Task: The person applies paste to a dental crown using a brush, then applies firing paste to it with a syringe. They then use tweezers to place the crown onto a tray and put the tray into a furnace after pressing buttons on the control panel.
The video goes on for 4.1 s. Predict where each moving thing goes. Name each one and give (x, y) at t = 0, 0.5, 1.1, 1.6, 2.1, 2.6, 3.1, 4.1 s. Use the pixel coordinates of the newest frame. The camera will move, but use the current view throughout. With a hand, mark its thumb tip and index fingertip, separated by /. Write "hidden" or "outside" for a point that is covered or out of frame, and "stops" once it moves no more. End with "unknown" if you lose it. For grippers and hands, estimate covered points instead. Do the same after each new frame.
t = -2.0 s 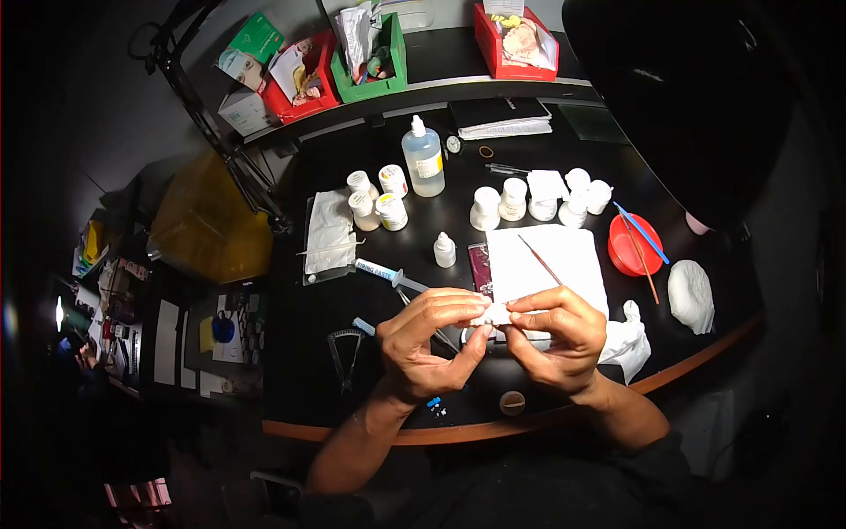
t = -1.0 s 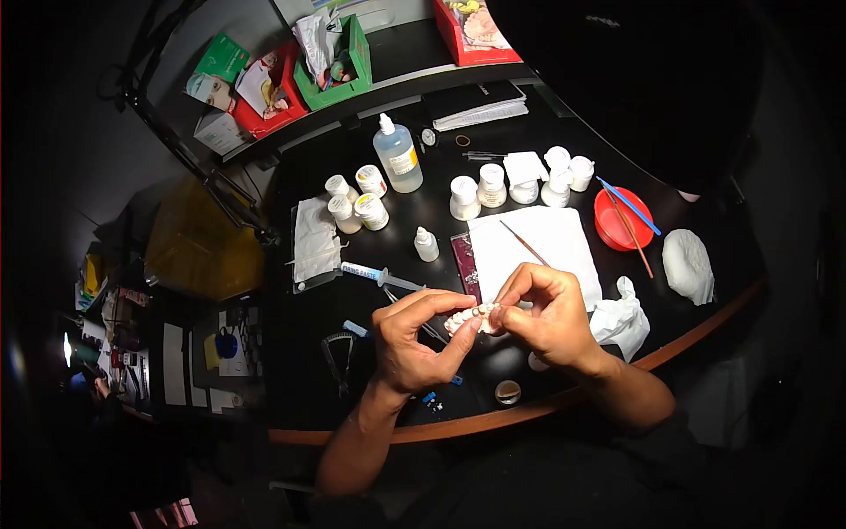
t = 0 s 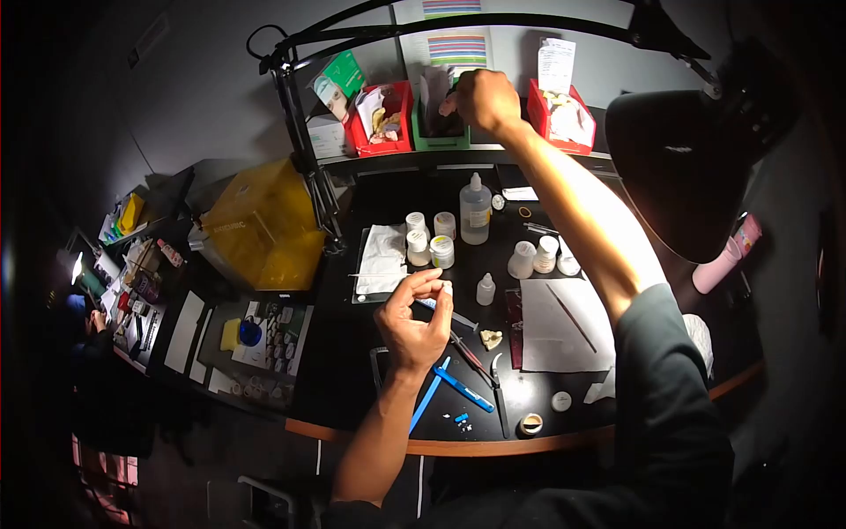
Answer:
small dental crown: (446, 284) (436, 270) (429, 274) (416, 409) (439, 445) (507, 452) (527, 454) (523, 454)
metal locking tweezers: (471, 357) (471, 357) (471, 357) (453, 337) (463, 344) (560, 457) (548, 451) (547, 454)
left hand: (447, 288)/(441, 274) (435, 282)/(434, 268) (430, 280)/(422, 268) (421, 415)/(410, 409) (439, 450)/(429, 441) (509, 455)/(501, 448) (528, 458)/(524, 450) (524, 459)/(521, 449)
right hand: (449, 107)/(459, 98) (446, 127)/(451, 112) (639, 357)/(639, 347) (479, 364)/(478, 360) (477, 345)/(473, 330) (558, 467)/(555, 449) (546, 459)/(556, 467) (548, 466)/(555, 467)

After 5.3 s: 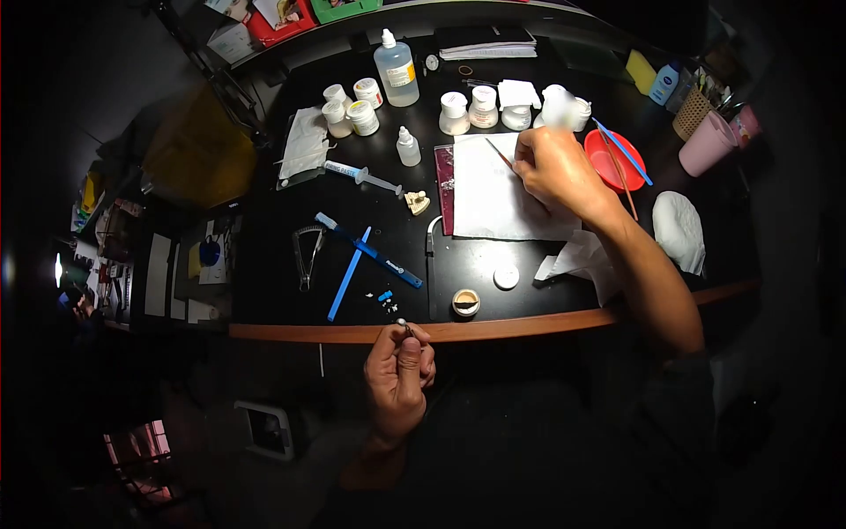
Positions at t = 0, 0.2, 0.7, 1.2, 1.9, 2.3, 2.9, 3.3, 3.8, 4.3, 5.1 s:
small dental crown: (400, 321) (397, 333) (389, 335) (436, 301) (441, 335) (443, 327) (444, 325) (443, 322) (445, 322) (445, 325) (442, 329)
metal locking tweezers: (408, 335) (403, 343) (394, 345) (428, 304) (434, 335) stops
thin red-handled brush: (513, 168) (509, 163) (516, 162) (540, 223) (569, 304) (544, 331) (541, 340) (532, 348) (541, 341) (537, 341) (532, 344)
left hand: (413, 337)/(424, 342) (404, 347)/(416, 351) (393, 348)/(404, 352) (465, 323)/(434, 299) (472, 323)/(440, 325) (476, 321)/(441, 321) (477, 321)/(444, 322) (478, 317)/(458, 299) (478, 319)/(444, 320) stops
right hand: (527, 162)/(524, 160) (526, 167)/(524, 160) (519, 161)/(532, 160) (551, 244)/(559, 244) (546, 308)/(547, 293) (507, 327)/(521, 310) (509, 337)/(521, 321) (500, 343)/(513, 324) (513, 338)/(523, 321) (509, 336)/(517, 320) (503, 338)/(513, 321)

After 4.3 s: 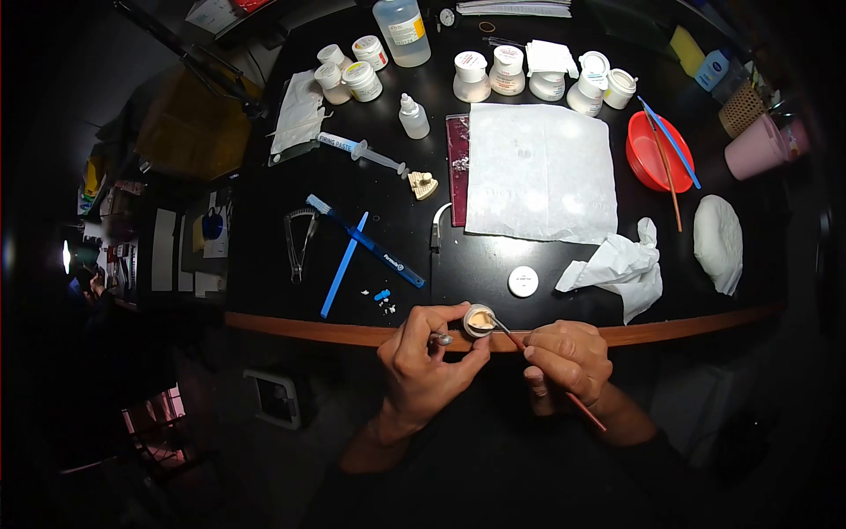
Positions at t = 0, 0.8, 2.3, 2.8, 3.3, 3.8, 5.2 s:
small dental crown: (446, 340) (443, 343) (423, 305) (450, 340) (454, 344) stops
metal locking tweezers: (436, 340) (435, 343) (415, 322) (438, 345) stops
thin red-handled brush: (547, 373) (542, 375) (569, 339) (537, 367) (539, 369) stops
left hand: (486, 334)/(446, 339) (482, 336)/(446, 339) (440, 330)/(424, 332) (444, 343)/(450, 333) stops
right hand: (516, 367)/(528, 352) (509, 369)/(522, 353) (559, 335)/(557, 324) (531, 363)/(522, 355) stops

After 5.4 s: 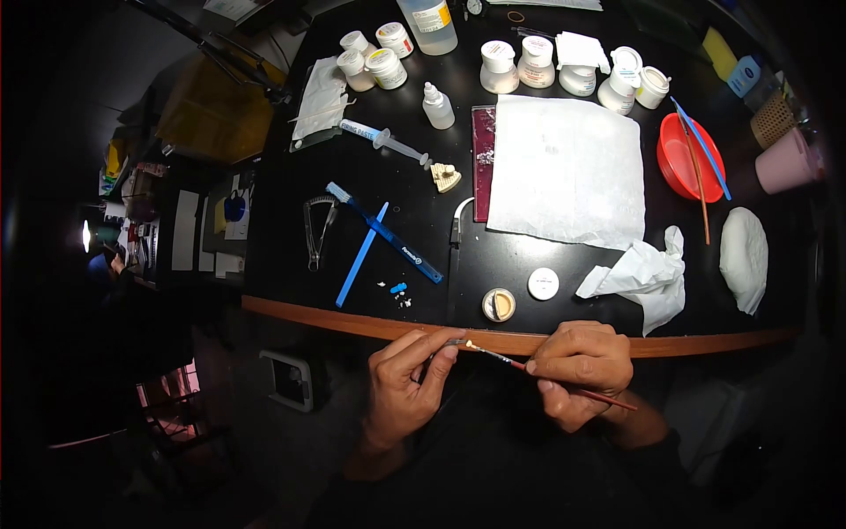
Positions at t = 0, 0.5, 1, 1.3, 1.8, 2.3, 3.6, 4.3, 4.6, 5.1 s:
small dental crown: (469, 344) (459, 338) (461, 340) (458, 331) (476, 317) (475, 319) (475, 324) (475, 325) (475, 325) (465, 325)
metal locking tweezers: (455, 344) (454, 345) (455, 346) (453, 341) (468, 328) (467, 329) (465, 335) (461, 338) (459, 339) (451, 343)
thin red-handled brush: (555, 378) (545, 376) (547, 376) (551, 360) (549, 365) (548, 366) (558, 373) (553, 371) (558, 377) (553, 371)
left hand: (454, 344)/(460, 328) (454, 348)/(469, 340) (455, 349)/(471, 342) (455, 346)/(468, 345) (469, 337)/(478, 336) (468, 338)/(477, 336) (467, 341)/(473, 329) (463, 342)/(466, 325) (463, 343)/(466, 326) (466, 346)/(454, 326)
right hand: (544, 374)/(535, 368) (529, 372)/(523, 365) (534, 371)/(528, 363) (541, 361)/(535, 350) (536, 354)/(535, 349) (530, 357)/(533, 354) (540, 364)/(545, 358) (534, 363)/(540, 357) (540, 367)/(544, 361) (535, 362)/(539, 357)

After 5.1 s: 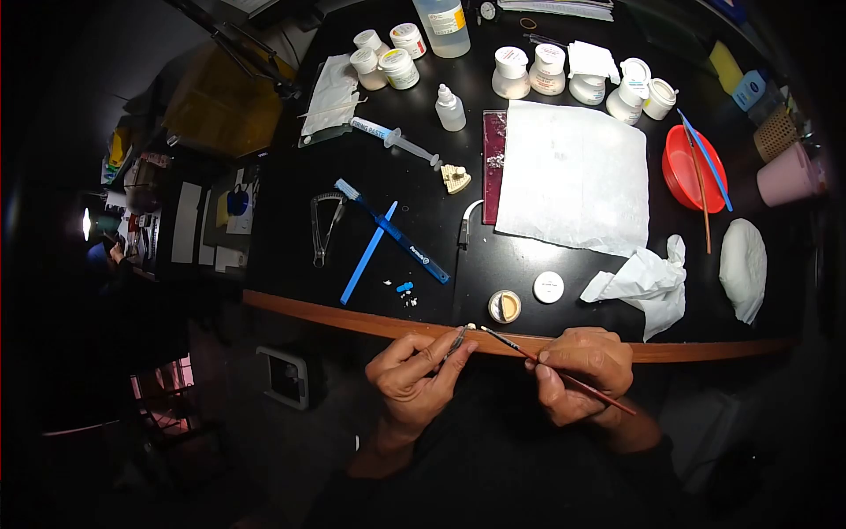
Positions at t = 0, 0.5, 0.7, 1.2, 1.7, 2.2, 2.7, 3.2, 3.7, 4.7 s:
small dental crown: (471, 325) (470, 325) (470, 324) (471, 321) (470, 319) (471, 319) (471, 319) (438, 320) (428, 326) (432, 324)
metal locking tweezers: (456, 343) (457, 340) (458, 340) (460, 337) (462, 335) (463, 334) (464, 334) (438, 337) (454, 361) (456, 365)
thin red-handled brush: (558, 372) (551, 372) (549, 373) (552, 367) (547, 365) (547, 370) (545, 370) (531, 369) (500, 378) (499, 378)
left hand: (471, 346)/(460, 326) (471, 344)/(460, 323) (469, 344)/(460, 323) (470, 340)/(461, 321) (460, 346)/(460, 325) (461, 347)/(461, 325) (463, 347)/(462, 325) (439, 348)/(442, 324) (444, 346)/(458, 335) (444, 345)/(459, 335)
right hand: (540, 363)/(545, 357) (529, 362)/(535, 356) (528, 362)/(534, 356) (531, 361)/(540, 355) (522, 356)/(533, 351) (525, 362)/(533, 356) (524, 362)/(530, 357) (525, 368)/(517, 353) (490, 374)/(487, 363) (488, 374)/(483, 366)

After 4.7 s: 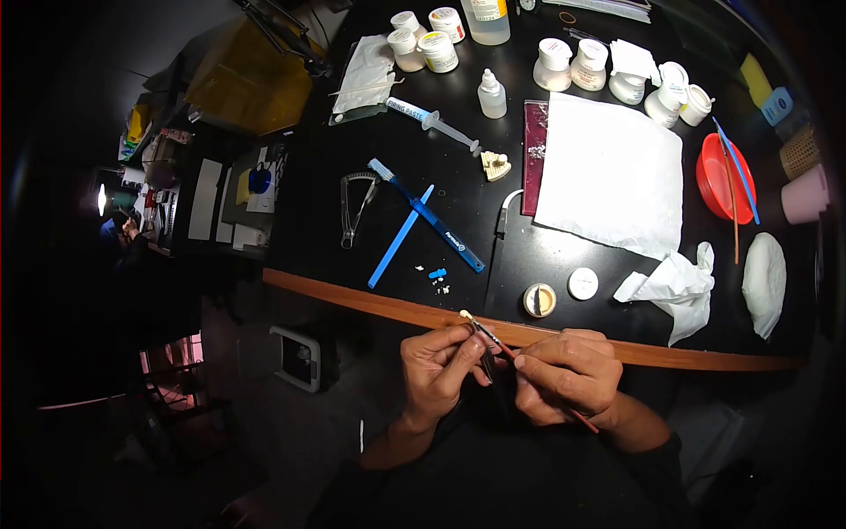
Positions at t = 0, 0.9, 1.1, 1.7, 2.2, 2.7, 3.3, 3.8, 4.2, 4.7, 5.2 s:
small dental crown: (464, 313) (469, 317) (471, 321) (476, 326) (474, 327) (466, 335) (469, 318) (468, 322) (467, 321) (471, 335) (466, 332)
metal locking tweezers: (485, 357) (484, 360) (480, 362) (460, 348) (457, 348) (462, 344) (477, 350) (476, 355) (475, 353) (468, 348) (465, 346)
thin red-handled brush: (533, 373) (534, 375) (546, 381) (543, 378) (543, 383) (566, 380) (538, 371) (539, 379) (543, 381) (550, 379) (569, 384)
left hand: (475, 336)/(490, 326) (479, 342)/(486, 330) (480, 342)/(482, 332) (468, 337)/(461, 333) (464, 339)/(457, 333) (469, 346)/(470, 339) (465, 343)/(488, 355) (465, 343)/(487, 350) (462, 343)/(485, 351) (464, 344)/(478, 348) (459, 343)/(477, 344)
right hand: (520, 368)/(519, 360) (525, 370)/(523, 366) (533, 375)/(531, 370) (532, 374)/(532, 367) (531, 375)/(529, 369) (555, 378)/(557, 372) (524, 369)/(526, 362) (526, 374)/(526, 369) (532, 374)/(531, 371) (540, 375)/(540, 371) (556, 380)/(562, 374)

